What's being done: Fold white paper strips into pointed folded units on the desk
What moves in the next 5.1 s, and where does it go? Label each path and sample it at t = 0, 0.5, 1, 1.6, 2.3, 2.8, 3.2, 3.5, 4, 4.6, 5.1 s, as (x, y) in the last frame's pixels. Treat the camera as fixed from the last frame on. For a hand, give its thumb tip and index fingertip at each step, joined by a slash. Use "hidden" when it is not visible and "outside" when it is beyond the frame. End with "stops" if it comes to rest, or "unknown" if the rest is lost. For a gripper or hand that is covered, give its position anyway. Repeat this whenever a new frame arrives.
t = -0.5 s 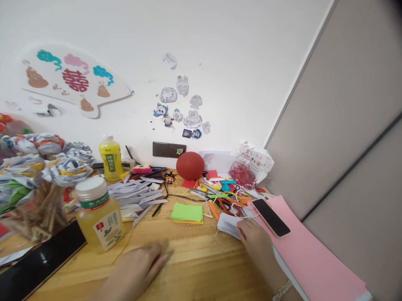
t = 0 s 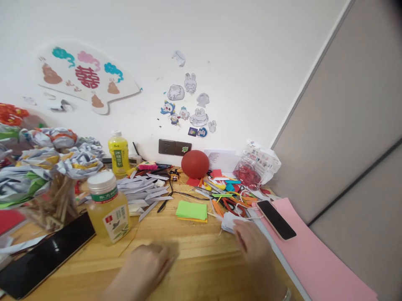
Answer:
white paper strip: (231, 222) (186, 267) (188, 264) (187, 261) (187, 261) (189, 260) (191, 261) (195, 262) (195, 261) (184, 266) (179, 255)
right hand: (237, 233)/(230, 231) (196, 263)/(195, 270) (197, 257)/(194, 264) (198, 255)/(194, 263) (195, 257)/(194, 262) (195, 256)/(194, 261) (199, 260)/(198, 256) (216, 264)/(213, 257) (210, 266)/(207, 261) (191, 261)/(187, 268) (196, 257)/(186, 264)

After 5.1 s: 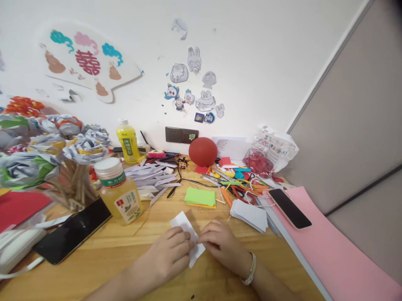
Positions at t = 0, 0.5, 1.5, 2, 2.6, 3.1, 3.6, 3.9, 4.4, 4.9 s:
white paper strip: (188, 237) (191, 237) (191, 234) (192, 234) (192, 234) (191, 234) (193, 233) (204, 256) (200, 255) (199, 237)
left hand: (190, 251)/(194, 257) (188, 251)/(187, 260) (189, 244)/(188, 250) (190, 244)/(187, 248) (190, 244)/(187, 247) (189, 245)/(187, 247) (182, 235)/(189, 231) (190, 277)/(206, 275) (195, 283)/(201, 265) (191, 256)/(200, 258)
right hand: (204, 240)/(195, 245) (199, 250)/(199, 255) (195, 248)/(196, 247) (197, 252)/(195, 256) (199, 268)/(192, 260) (197, 269)/(190, 260) (210, 256)/(204, 254) (216, 234)/(210, 225) (211, 271)/(208, 276) (208, 248)/(207, 253)

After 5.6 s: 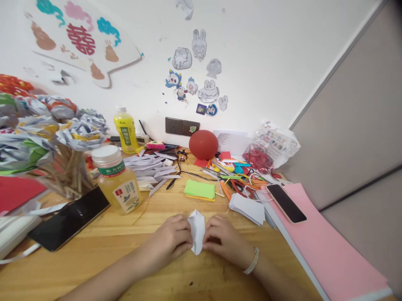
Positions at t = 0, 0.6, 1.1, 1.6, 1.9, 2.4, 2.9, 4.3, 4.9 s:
white paper strip: (197, 232) (196, 228) (196, 228) (196, 227) (196, 228) (196, 226) (197, 227) (193, 228) (198, 219)
left hand: (194, 243)/(195, 248) (194, 236)/(191, 243) (197, 235)/(190, 240) (198, 234)/(191, 241) (194, 239)/(192, 242) (196, 236)/(190, 241) (194, 239)/(190, 242) (183, 224)/(184, 219) (187, 228)/(189, 229)
right hand: (200, 247)/(203, 246) (199, 240)/(203, 240) (202, 235)/(205, 240) (200, 234)/(204, 238) (200, 241)/(204, 241) (201, 236)/(203, 239) (201, 254)/(196, 254) (203, 258)/(196, 258) (210, 224)/(211, 225)

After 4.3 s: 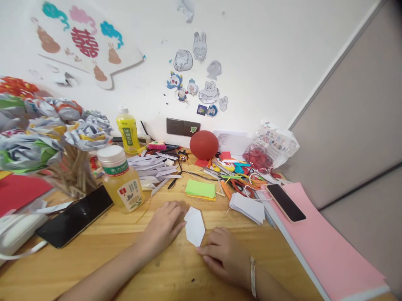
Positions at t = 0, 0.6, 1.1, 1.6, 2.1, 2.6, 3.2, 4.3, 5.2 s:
white paper strip: (195, 227) (199, 218) stops
left hand: (185, 223)/(186, 218) (188, 226)/(190, 228) (191, 223)/(187, 231) (189, 223)/(188, 229) (190, 216)/(189, 220) (190, 220)/(187, 223) (189, 218)/(188, 224) (191, 227)/(193, 223) (210, 266)/(202, 230)
right hand: (204, 255)/(198, 255) (211, 223)/(212, 224) (209, 218)/(209, 223) (210, 226)/(210, 229) (209, 221)/(210, 226) (210, 221)/(211, 225) (209, 222)/(210, 227) stops

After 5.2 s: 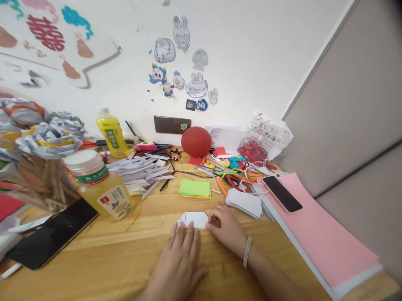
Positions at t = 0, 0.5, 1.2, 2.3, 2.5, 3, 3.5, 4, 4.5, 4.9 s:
left hand: (209, 268)/(199, 231) (199, 260)/(199, 233) (181, 234)/(193, 227) (181, 223)/(179, 229) (182, 222)/(181, 228) (184, 225)/(185, 225) (178, 231)/(180, 232) (177, 237)/(183, 233) (192, 239)/(197, 226) (187, 226)/(185, 234)
right hand: (208, 224)/(209, 225) (214, 227)/(202, 226) (210, 226)/(199, 227) (205, 226)/(205, 227) (204, 223)/(207, 227) (203, 222)/(206, 223) (204, 220)/(206, 223) (207, 218)/(207, 220) (205, 219)/(201, 217) (199, 221)/(198, 223)

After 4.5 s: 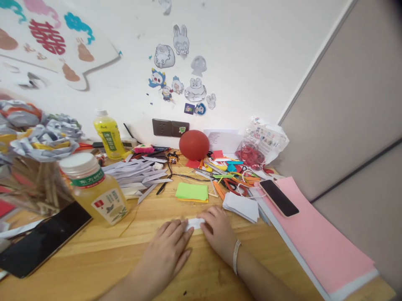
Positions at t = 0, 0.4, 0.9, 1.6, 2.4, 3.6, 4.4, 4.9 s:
white paper strip: (193, 224) (189, 225) (189, 229) (191, 234) (192, 238) (188, 235) (191, 250) (191, 241)
left hand: (188, 245)/(194, 230) (183, 231)/(181, 240) (177, 225)/(177, 232) (182, 232)/(186, 235) (190, 240)/(183, 251) (182, 235)/(179, 251) (187, 250)/(180, 263) (180, 239)/(169, 253)
right hand: (201, 224)/(197, 221) (196, 226)/(194, 228) (199, 226)/(201, 227) (194, 235)/(191, 232) (190, 241)/(192, 243) (201, 233)/(195, 237) (190, 251)/(192, 257) (198, 238)/(202, 243)

